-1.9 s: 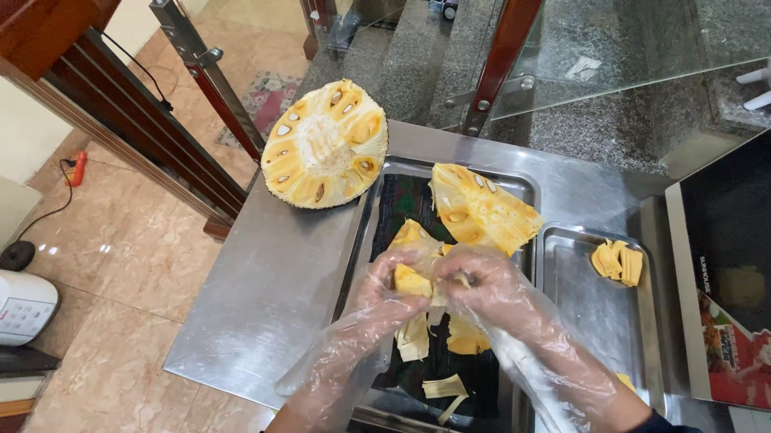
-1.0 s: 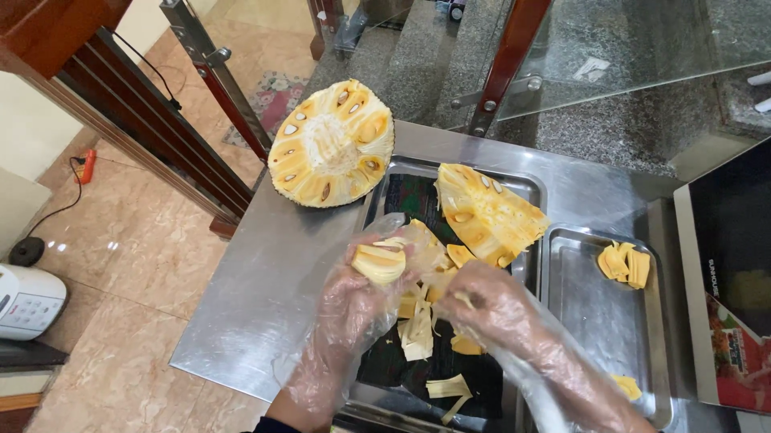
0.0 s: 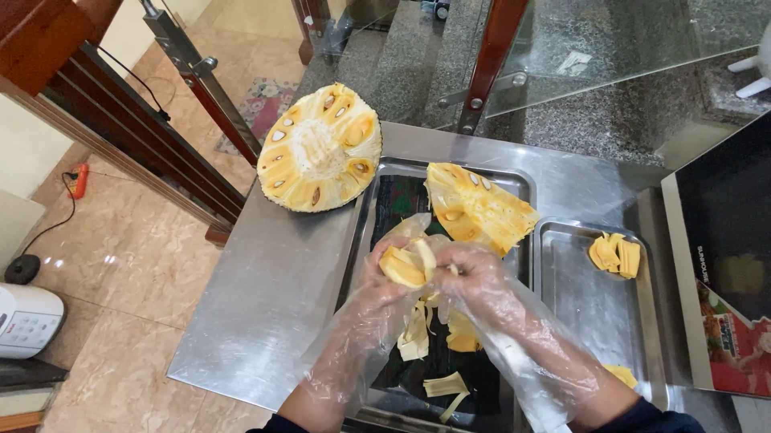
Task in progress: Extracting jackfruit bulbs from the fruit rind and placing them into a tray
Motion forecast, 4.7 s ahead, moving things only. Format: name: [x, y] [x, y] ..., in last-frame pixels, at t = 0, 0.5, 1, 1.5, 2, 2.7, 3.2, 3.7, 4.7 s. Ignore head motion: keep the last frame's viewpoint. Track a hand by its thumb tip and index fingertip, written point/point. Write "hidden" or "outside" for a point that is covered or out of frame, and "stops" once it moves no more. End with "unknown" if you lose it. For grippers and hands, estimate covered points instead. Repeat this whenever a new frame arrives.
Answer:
rounded yellow jackfruit bulb: [404, 266] [375, 268] [401, 280] [405, 303] [409, 313] [410, 317] [360, 295] [351, 276] [392, 283]
left hand: [415, 292]/[409, 242] [370, 292]/[377, 241] [414, 312]/[388, 224] [403, 329]/[389, 247] [404, 337]/[388, 249] [410, 346]/[411, 252] [373, 328]/[339, 236] [355, 308]/[330, 230] [389, 306]/[373, 239]
right hand: [432, 271]/[430, 271] [443, 309]/[448, 300] [436, 315]/[439, 291] [460, 290]/[455, 277] [445, 276]/[459, 290] [426, 287]/[428, 272] [451, 284]/[466, 274] [456, 278]/[445, 269] [424, 313]/[450, 232]

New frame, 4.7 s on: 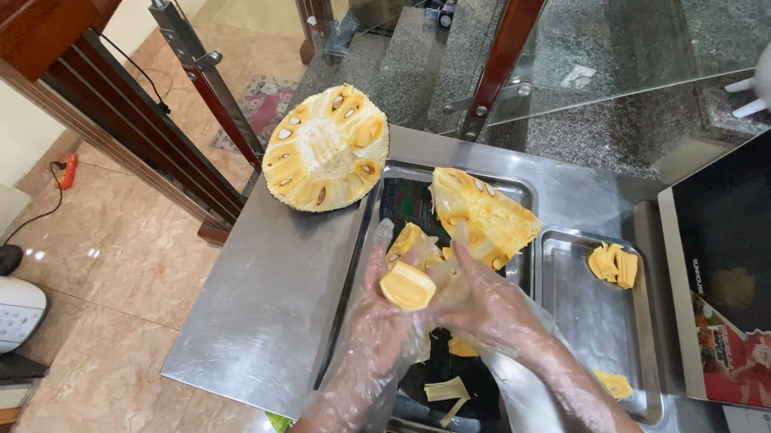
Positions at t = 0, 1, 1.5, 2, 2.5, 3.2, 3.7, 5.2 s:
rounded yellow jackfruit bulb: [407, 286] [449, 273] [497, 277] [659, 265] [614, 258] [593, 256] stops
left hand: [398, 310]/[381, 242] [412, 309]/[390, 220] [397, 355]/[372, 299] unknown
right hand: [431, 318]/[457, 237] [450, 305]/[440, 271] [499, 304]/[471, 272] [635, 292]/[624, 281] [599, 265]/[613, 257] [470, 294]/[464, 268] [462, 303]/[454, 266] [496, 282]/[493, 258]

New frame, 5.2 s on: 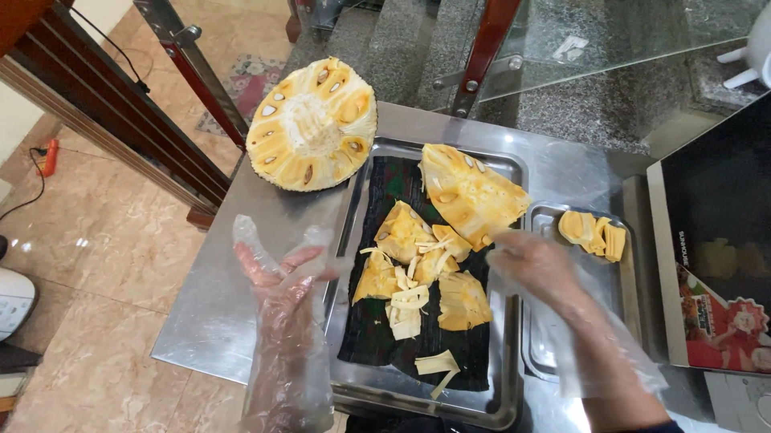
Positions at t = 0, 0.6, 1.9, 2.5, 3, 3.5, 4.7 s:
flat yellow jackfruit bulb: [452, 242] [457, 233] [422, 279] [429, 283] [432, 280] [415, 264] [412, 238]
left hand: [320, 279]/[246, 241] [347, 274]/[281, 239] [423, 292]/[426, 261] [425, 295]/[434, 260] [432, 290]/[432, 249] [431, 276]/[427, 246] [368, 262]/[393, 231]
right hand: [491, 259]/[487, 235] [464, 256]/[458, 220] [444, 283]/[439, 261] [450, 281]/[444, 269] [453, 276]/[448, 263] [463, 268]/[460, 263] [432, 275]/[433, 236]

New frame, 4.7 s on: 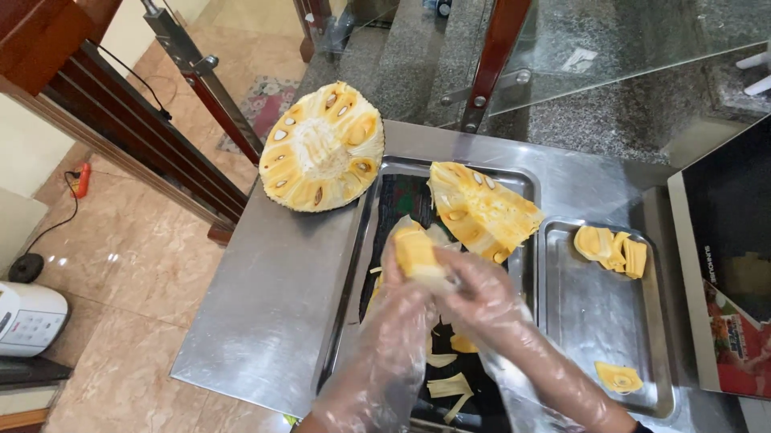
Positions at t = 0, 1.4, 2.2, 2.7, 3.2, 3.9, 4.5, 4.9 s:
flat yellow jackfruit bulb: [416, 254] [427, 288] [418, 276] [423, 283] [429, 285] [435, 291] [421, 294] [395, 292]
left hand: [374, 277]/[399, 246] [441, 313]/[426, 268] [418, 286]/[400, 253] [413, 282]/[405, 257] [414, 279]/[409, 256] [423, 290]/[422, 257] [419, 296]/[426, 266] [398, 257]/[417, 273]
right hand: [436, 291]/[436, 252] [456, 301]/[449, 288] [463, 292]/[454, 273] [449, 302]/[442, 284] [455, 301]/[446, 283] [453, 296]/[452, 298] [466, 289]/[464, 285] [465, 321]/[464, 266]

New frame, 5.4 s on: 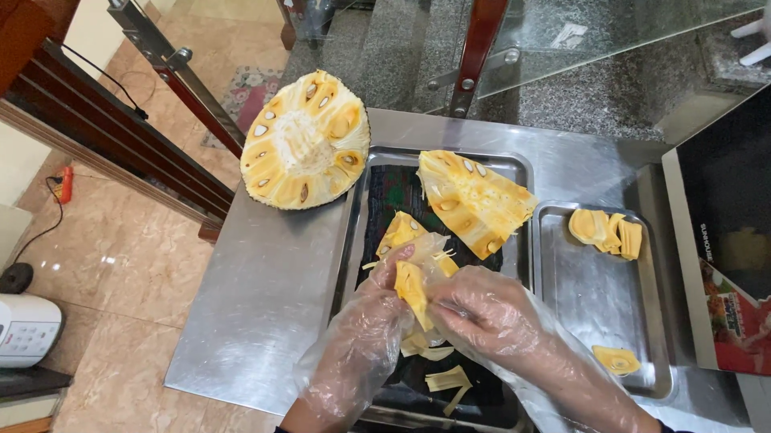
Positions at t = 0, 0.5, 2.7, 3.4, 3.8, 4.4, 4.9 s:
flat yellow jackfruit bulb: [412, 292] [419, 295] [439, 260] [506, 250] [602, 240] [623, 225] [620, 231]
left hand: [418, 299]/[419, 245] [419, 304]/[420, 259] [408, 273]/[414, 236] [374, 284]/[355, 235] [365, 289]/[356, 238] [382, 300]/[377, 255] [325, 278]/[369, 241]
right hand: [433, 305]/[426, 298] [445, 309]/[439, 304] [458, 274]/[438, 251] [519, 266]/[487, 263] [606, 256]/[581, 236] [624, 241]/[629, 231] [692, 240]/[695, 220]

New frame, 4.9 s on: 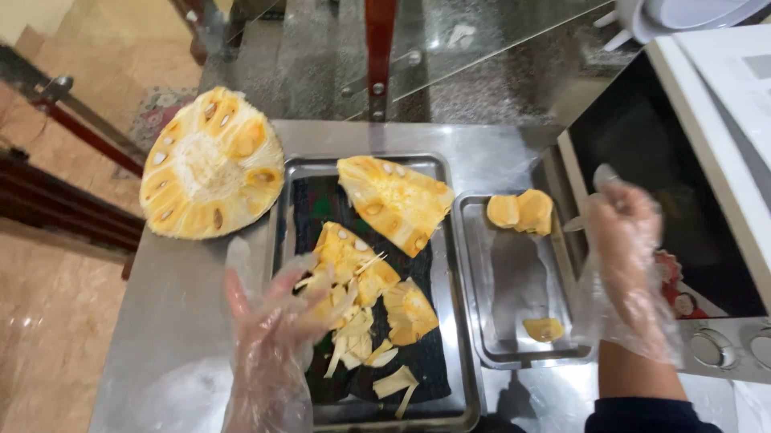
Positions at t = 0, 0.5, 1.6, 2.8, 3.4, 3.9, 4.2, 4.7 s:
squarish fibrous jackfruit chunk: [410, 313] [410, 313] [422, 299] [411, 307] [396, 309] [389, 319] [408, 293] [394, 302]
left hand: [247, 300]/[293, 254] [236, 330]/[168, 298] [335, 333]/[304, 291] [421, 351]/[396, 298] [404, 341]/[353, 280] [377, 334]/[343, 262] [363, 335]/[339, 254] [399, 338]/[363, 266]
right hand: [593, 206]/[594, 188] [419, 298]/[407, 276] [424, 295]/[429, 271] [424, 290]/[421, 282] [435, 302]/[425, 298] [428, 312]/[413, 251] [432, 303]/[422, 244] [415, 320]/[410, 260]

